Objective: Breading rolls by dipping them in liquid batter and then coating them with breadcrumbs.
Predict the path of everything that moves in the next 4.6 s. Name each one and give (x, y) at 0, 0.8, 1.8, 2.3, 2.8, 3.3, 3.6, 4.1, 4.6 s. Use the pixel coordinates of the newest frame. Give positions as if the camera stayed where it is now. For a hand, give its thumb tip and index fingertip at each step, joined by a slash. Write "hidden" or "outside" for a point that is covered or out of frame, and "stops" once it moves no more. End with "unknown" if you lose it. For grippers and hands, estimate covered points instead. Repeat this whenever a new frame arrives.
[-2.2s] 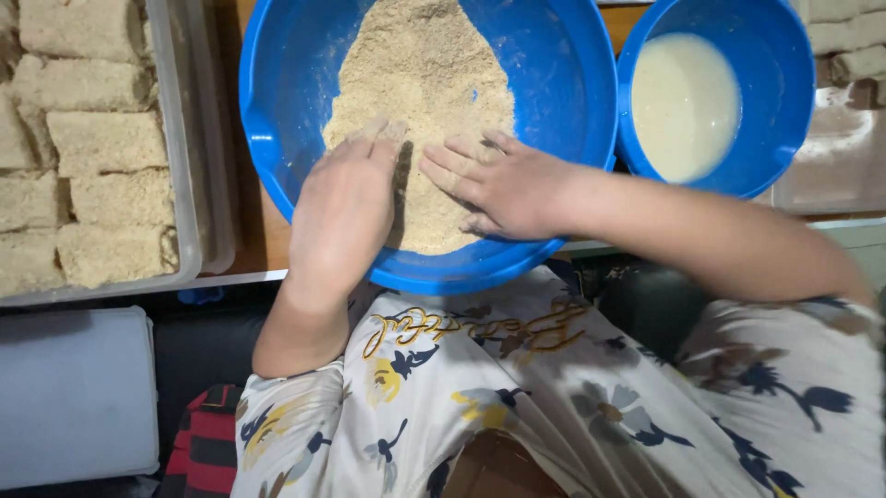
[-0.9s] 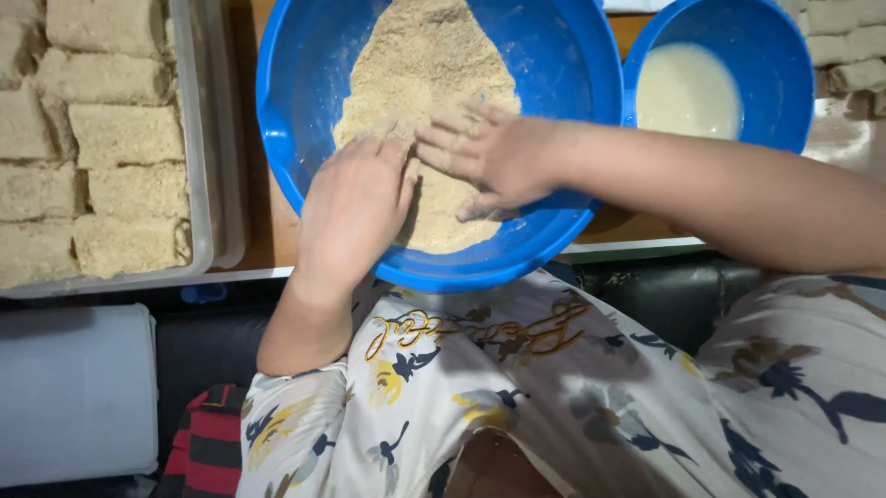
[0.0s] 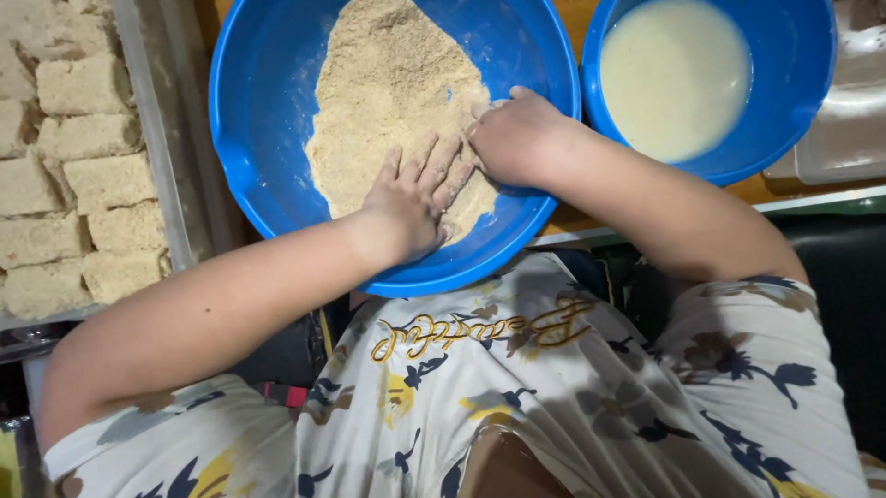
breaded roll: hidden hidden (421, 150) hidden hidden hidden (434, 82) (436, 96) (453, 136)
left hand: (449, 230)/(469, 160) (426, 230)/(398, 130) (399, 146)/(408, 127) (433, 132)/(428, 137) (429, 129)/(424, 133) (388, 82)/(347, 57) (431, 95)/(402, 81) (433, 127)/(420, 74) (456, 142)/(449, 151)
right hand: (481, 158)/(477, 135) (494, 145)/(482, 138) (482, 131)/(474, 120) (474, 130)/(468, 121) (473, 128)/(470, 120) (466, 130)/(471, 122) (460, 134)/(462, 118) (476, 128)/(473, 120) (480, 136)/(469, 124)

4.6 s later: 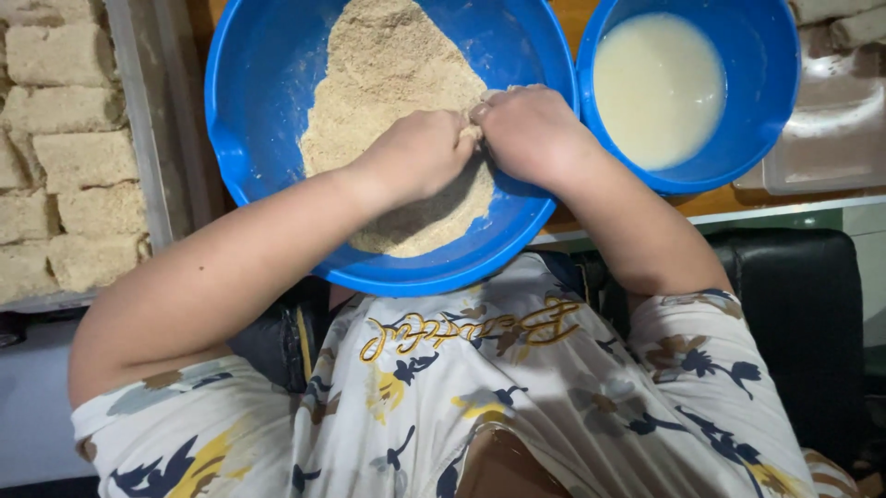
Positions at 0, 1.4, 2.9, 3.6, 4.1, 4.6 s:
left hand: (472, 137)/(463, 146) (459, 112)/(424, 128) (396, 142)/(396, 146) (432, 172)/(440, 136) (434, 80)/(386, 10) (419, 122)/(422, 114)
right hand: (494, 133)/(482, 121) (474, 136)/(472, 119) (467, 129)/(465, 110) (467, 127)/(465, 110) (456, 126)/(452, 100) (450, 127)/(448, 100)

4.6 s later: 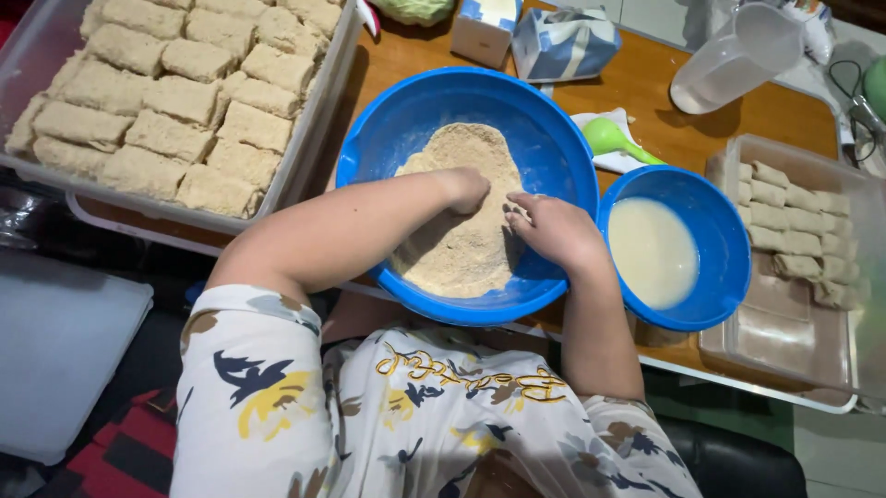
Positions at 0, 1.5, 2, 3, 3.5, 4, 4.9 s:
breaded roll: hidden hidden hidden (487, 208) (483, 222) (489, 216) (490, 177)
left hand: (468, 209)/(471, 205) (461, 206)/(476, 199) (432, 211)/(432, 212) (443, 204)/(447, 200) (449, 208)/(451, 203) (450, 212)/(453, 202) (479, 207)/(465, 139)
right hand: (511, 216)/(510, 199) (510, 225)/(495, 204) (488, 247)/(457, 201) (498, 222)/(476, 200) (496, 238)/(475, 209) (497, 230)/(477, 203) (503, 183)/(499, 159)

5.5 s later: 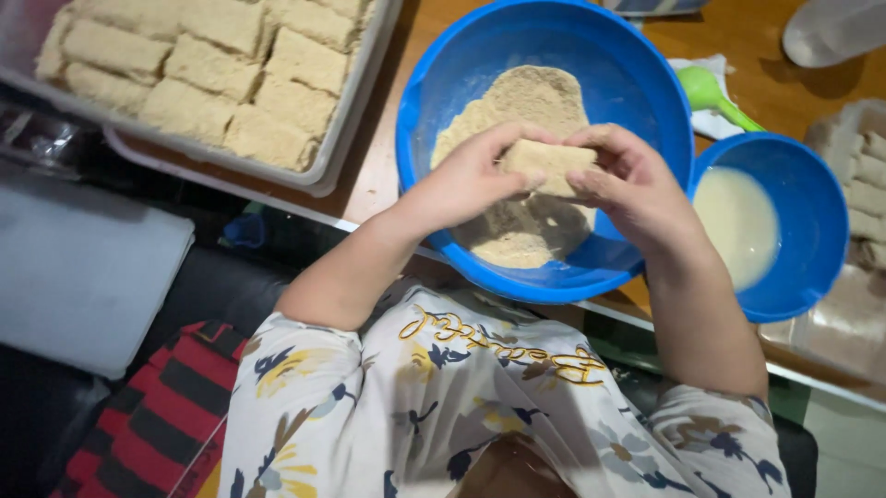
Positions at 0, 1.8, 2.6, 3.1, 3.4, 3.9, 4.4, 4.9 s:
breaded roll: (550, 167) outside outside outside hidden hidden hidden hidden
left hand: (541, 177)/(555, 142) outside outside (542, 157)/(554, 139) (515, 182)/(531, 172) (481, 177)/(512, 168) (510, 200)/(486, 195) (482, 173)/(528, 158)
right hand: (578, 174)/(574, 144) outside outside (627, 139)/(572, 109) (593, 187)/(591, 169) (588, 198)/(579, 180) (583, 193)/(575, 180) (597, 195)/(579, 179)

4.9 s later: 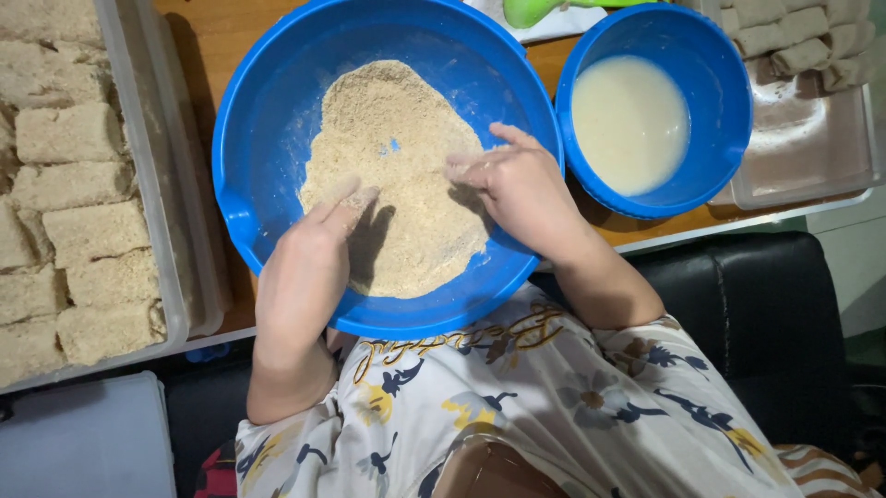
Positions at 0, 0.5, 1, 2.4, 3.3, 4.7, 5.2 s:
left hand: (337, 234)/(373, 193) (368, 230)/(373, 217) (340, 222)/(360, 183) (357, 214)/(361, 186) (367, 214)/(365, 192) (364, 218)/(366, 196) (361, 221)/(366, 194)
right hand: (472, 180)/(446, 172) (453, 195)/(442, 183) (474, 216)/(465, 193) (426, 226)/(412, 217) (425, 194)/(422, 184) (455, 200)/(424, 184) (422, 151)/(364, 120)

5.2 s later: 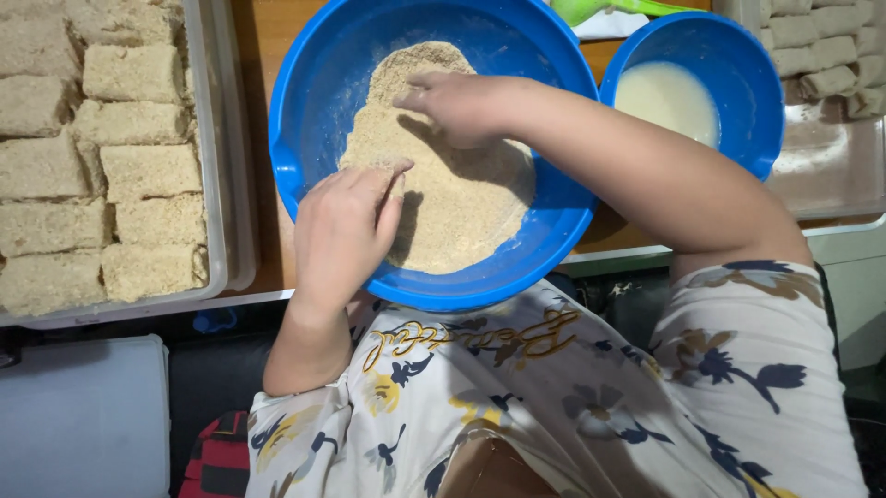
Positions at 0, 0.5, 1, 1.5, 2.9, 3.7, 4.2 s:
left hand: (397, 194)/(406, 167) (405, 191)/(408, 173) (401, 189)/(403, 172) (398, 189)/(400, 173) (398, 194)/(395, 184) (389, 183)/(393, 171) (392, 180)/(393, 171)
right hand: (452, 137)/(398, 100) (431, 123)/(427, 113) (435, 81)/(407, 66) (390, 186)/(366, 166) (424, 248)/(379, 218) (443, 170)/(434, 113) (456, 170)/(425, 164)

